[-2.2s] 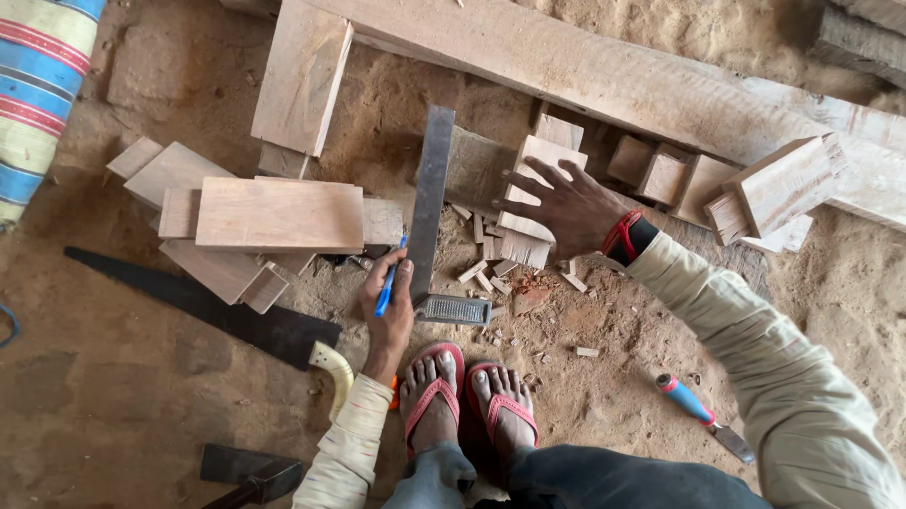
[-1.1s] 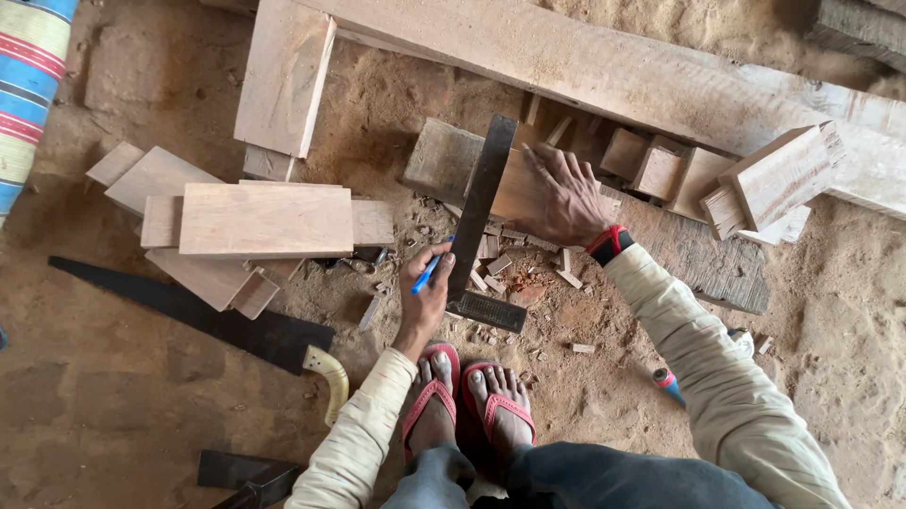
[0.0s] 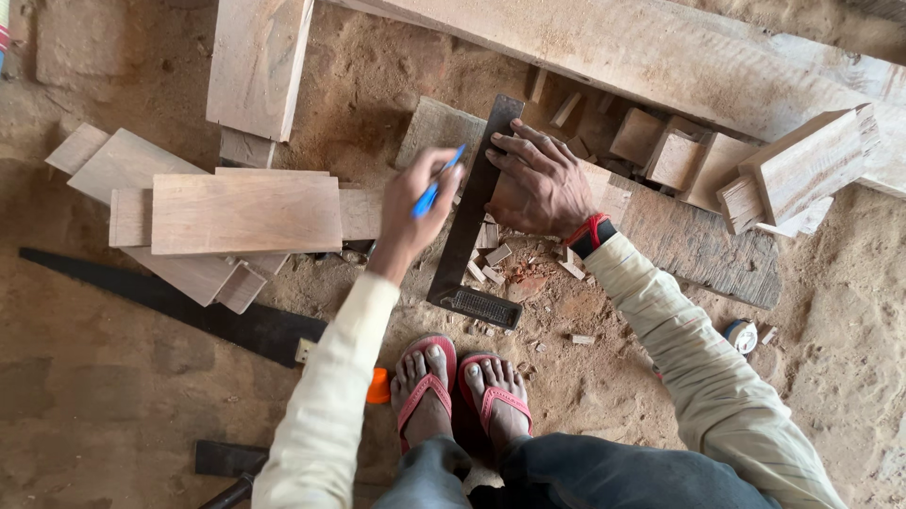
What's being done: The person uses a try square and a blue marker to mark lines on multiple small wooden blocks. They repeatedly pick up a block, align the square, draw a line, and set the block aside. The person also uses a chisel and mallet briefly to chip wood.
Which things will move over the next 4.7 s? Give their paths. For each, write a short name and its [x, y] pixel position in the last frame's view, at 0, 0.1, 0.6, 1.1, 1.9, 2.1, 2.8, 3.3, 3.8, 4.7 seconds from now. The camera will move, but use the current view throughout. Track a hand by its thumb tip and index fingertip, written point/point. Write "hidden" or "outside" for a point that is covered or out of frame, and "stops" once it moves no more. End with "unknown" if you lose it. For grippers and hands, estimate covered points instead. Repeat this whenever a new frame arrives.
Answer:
metal try square: [474, 209] [473, 209] [473, 209] [472, 203] [275, 197] [281, 207] [337, 205] [443, 204] [467, 203] [468, 205]
blue marker pen: [436, 184] [453, 165] [433, 235] [425, 270] [248, 366] [253, 358] [307, 323] [398, 272] [410, 251] [414, 201]
wooden tenon block: [545, 191] [546, 189] [548, 190] [543, 187] [229, 181] stops
wooden tenon block: [719, 170] [719, 170] [719, 170] [719, 170] [719, 170] [705, 172] [652, 180] [538, 178] [527, 178] [538, 185]
left hand: [452, 166]/[450, 157] [471, 148]/[468, 140] [453, 218]/[445, 224] [450, 252]/[445, 239] [280, 304]/[271, 300] [288, 299]/[282, 293] [337, 281]/[329, 269] [430, 253]/[428, 243] [452, 252]/[448, 241] [432, 180]/[429, 164]
right hand: [489, 209]/[491, 152] [491, 209]/[491, 152] [488, 210]/[490, 154] [498, 215]/[502, 144] [418, 206]/[409, 141] [697, 150]/[660, 111] [639, 218]/[662, 142] [506, 224]/[520, 127] [492, 226]/[497, 138] [472, 210]/[478, 163]

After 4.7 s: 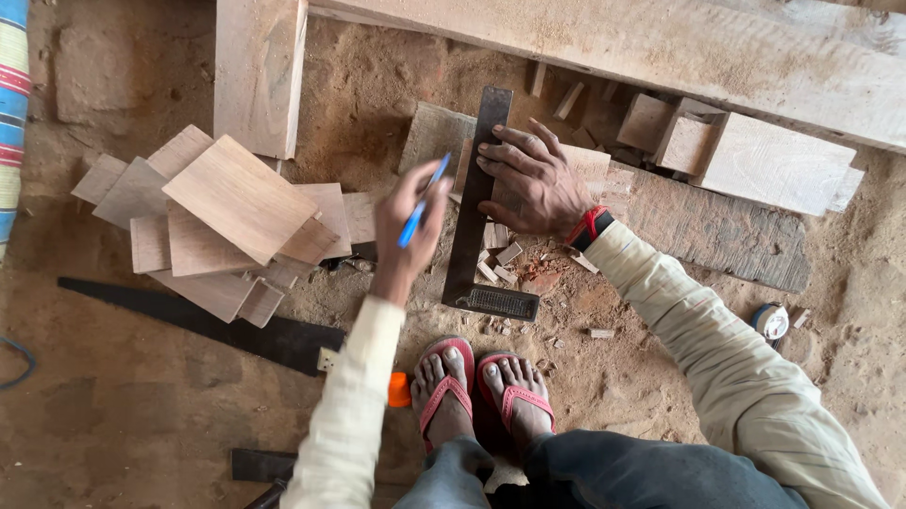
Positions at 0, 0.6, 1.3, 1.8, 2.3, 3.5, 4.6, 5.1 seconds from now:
metal try square: [476, 205] [474, 205] [390, 183] [412, 201] [482, 208] stops
blue marker pen: [422, 205] [430, 246] [378, 297] [379, 301] [435, 284] [437, 277] [453, 206] [429, 241]
left hand: [438, 183]/[434, 167] [457, 224]/[450, 227] [398, 262]/[399, 252] [407, 270]/[408, 259] [472, 264]/[475, 259] [479, 269]/[477, 260] [473, 179]/[466, 176] [449, 218]/[447, 215]
right hand: [480, 210]/[483, 162] [478, 208]/[482, 161] [542, 154]/[562, 123] [528, 228]/[519, 145] [524, 220]/[526, 132] [484, 213]/[488, 156] [483, 206]/[486, 160] [484, 203]/[488, 160]

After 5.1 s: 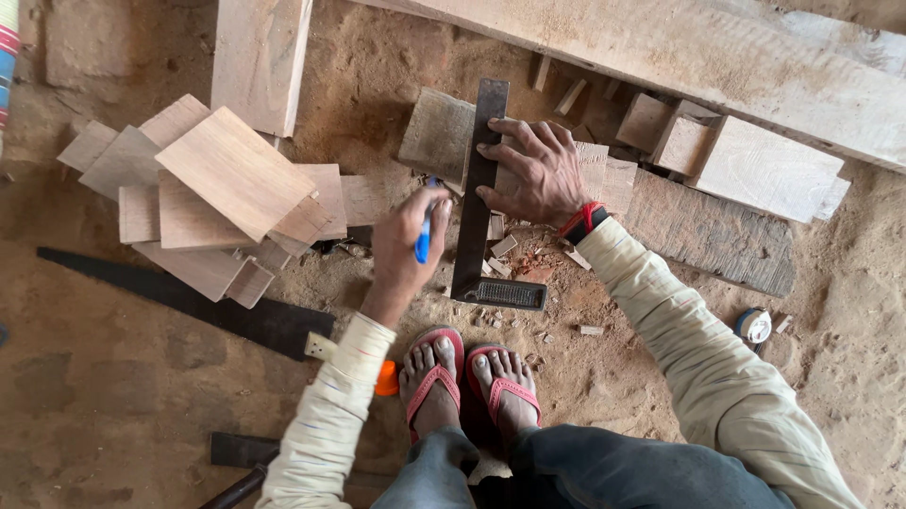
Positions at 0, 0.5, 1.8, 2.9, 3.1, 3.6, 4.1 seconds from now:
metal try square: [478, 198] [451, 188] [335, 193] [491, 209] [490, 212] stops
blue marker pen: [425, 229] [400, 297] [320, 353] [437, 276] [435, 279] [403, 262] [453, 195]
wooden tenon block: [555, 178] [545, 174] [252, 106] stops
long wooden tenon block: [769, 170] [769, 170] [747, 157] [577, 188] stops
left hand: [446, 206]/[444, 205] [439, 269]/[442, 269] [360, 298]/[365, 295] [482, 269]/[482, 273] [480, 273]/[479, 276] [437, 234]/[448, 233] [478, 168]/[477, 166]
right hand: [482, 193]/[488, 150] [520, 205]/[524, 122] [708, 198]/[744, 95] [515, 204]/[519, 119] [489, 201]/[500, 134] [488, 204]/[500, 143] [487, 205]/[499, 143]

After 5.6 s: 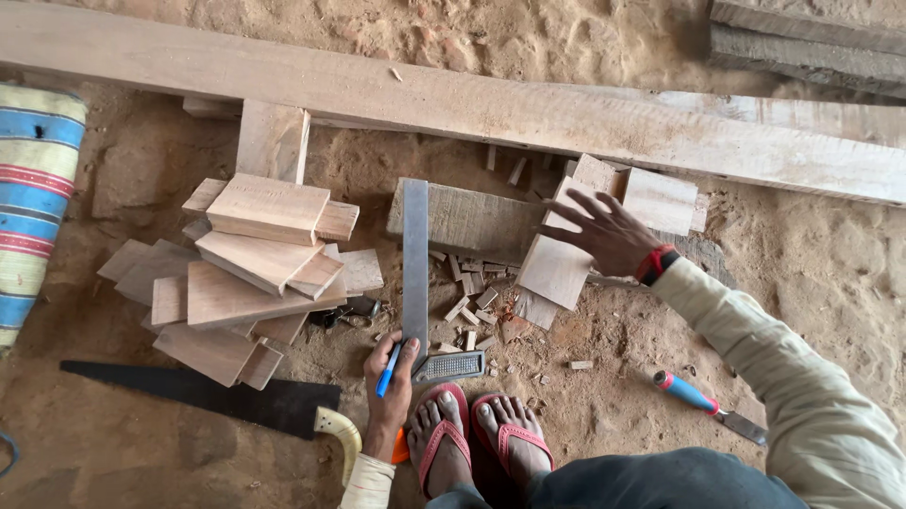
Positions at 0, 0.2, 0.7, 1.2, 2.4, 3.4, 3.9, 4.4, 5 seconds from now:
metal try square: [415, 283] [412, 282] [422, 272] [438, 273] [434, 275] [306, 273] [289, 254] [306, 265] [335, 278]
blue marker pen: [388, 369] [386, 371] [385, 356] [400, 340] [409, 251] [307, 399] [280, 440] [294, 411] [318, 406]
long wooden tenon block: [566, 243] [554, 246] [511, 228] [510, 230] [510, 233] [511, 229] [303, 252] [289, 251] [289, 251]
short wooden tenon block: [608, 186] [608, 186] [608, 186] [608, 186] [608, 186] [608, 186] [608, 186] [608, 186] [635, 192]
left hand: [413, 341]/[416, 338] [411, 342]/[414, 339] [414, 329]/[420, 327] [434, 323]/[439, 323] [424, 230]/[420, 222] [335, 352]/[334, 341] [318, 376]/[312, 369] [328, 359]/[327, 350] [349, 362]/[350, 353]
right hand: [592, 249]/[537, 228] [559, 278]/[530, 216] [498, 268]/[496, 190] [454, 258]/[448, 190] [432, 260]/[434, 202] [515, 270]/[507, 199] [397, 252]/[380, 180] [625, 221]/[643, 162] [649, 198]/[659, 179]

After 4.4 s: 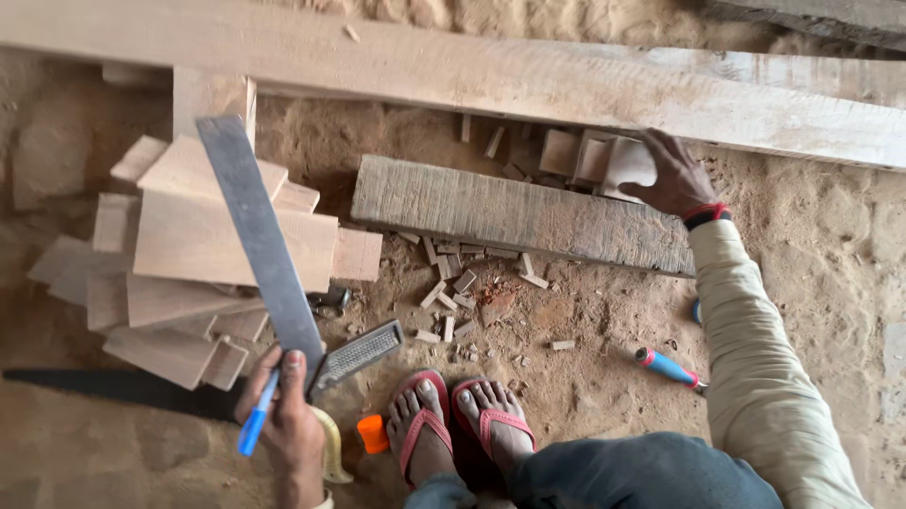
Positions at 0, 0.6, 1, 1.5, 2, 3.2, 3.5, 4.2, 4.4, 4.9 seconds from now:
metal try square: [262, 254] [297, 265] [354, 270] [399, 268] [441, 250] [442, 257] [441, 256] [441, 254] [438, 251] [398, 268]
blue marker pen: [259, 411] [287, 401] [329, 392] [363, 364] [402, 323] [400, 265] [414, 236] [410, 334] [395, 327] [359, 353]
short wooden tenon block: [593, 158] [619, 160] [532, 219] [514, 218] [498, 214] [501, 218] [500, 215] [500, 217] [501, 215] [532, 212]
left hand: [293, 354]/[292, 344] [318, 354]/[319, 343] [359, 352]/[362, 342] [393, 334]/[395, 326] [435, 306]/[438, 300] [409, 245]/[404, 228] [430, 212]/[424, 197] [430, 300]/[435, 297] [429, 305]/[433, 300] [392, 324]/[400, 325]
right hand: [610, 190]/[629, 126] [635, 165]/[646, 144] [521, 219]/[517, 167] [479, 265]/[480, 177] [459, 246]/[459, 169] [438, 243]/[447, 205] [439, 243]/[446, 203] [436, 240]/[445, 201] [444, 252]/[444, 195] [540, 182]/[562, 160]

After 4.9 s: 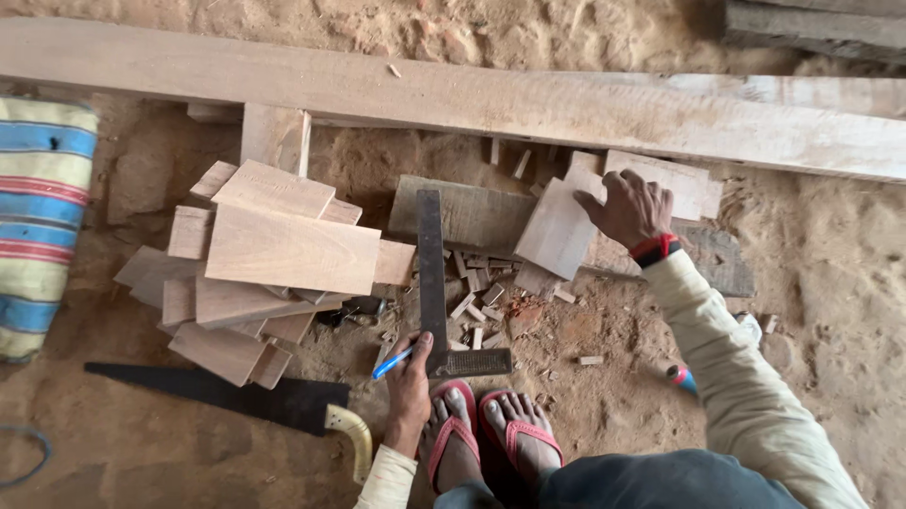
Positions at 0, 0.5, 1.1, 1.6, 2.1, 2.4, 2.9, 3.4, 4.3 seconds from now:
metal try square: [432, 283] [447, 282] [476, 278] [473, 280] [471, 278] [470, 280] [469, 281] [469, 278] [428, 278]
blue marker pen: [394, 362] [409, 362] [439, 344] [434, 347] [432, 336] [442, 259] [440, 277] [442, 341] [391, 419]
short wooden tenon block: [559, 230] [547, 240] [531, 231] [531, 229] [531, 230] [531, 233] [530, 233] [528, 228] [372, 199]
left hand: [425, 335]/[432, 337] [439, 338]/[446, 340] [471, 328]/[475, 330] [471, 334]/[473, 337] [441, 309]/[441, 305] [453, 241]/[448, 231] [458, 257]/[455, 252] [462, 317]/[466, 321] [419, 364]/[426, 362]
right hand: [568, 202]/[589, 182] [559, 268]/[537, 202] [485, 263]/[482, 199] [471, 268]/[477, 216] [470, 266]/[476, 219] [470, 265]/[474, 221] [470, 266]/[474, 221] [468, 261]/[473, 216] [443, 252]/[444, 176]

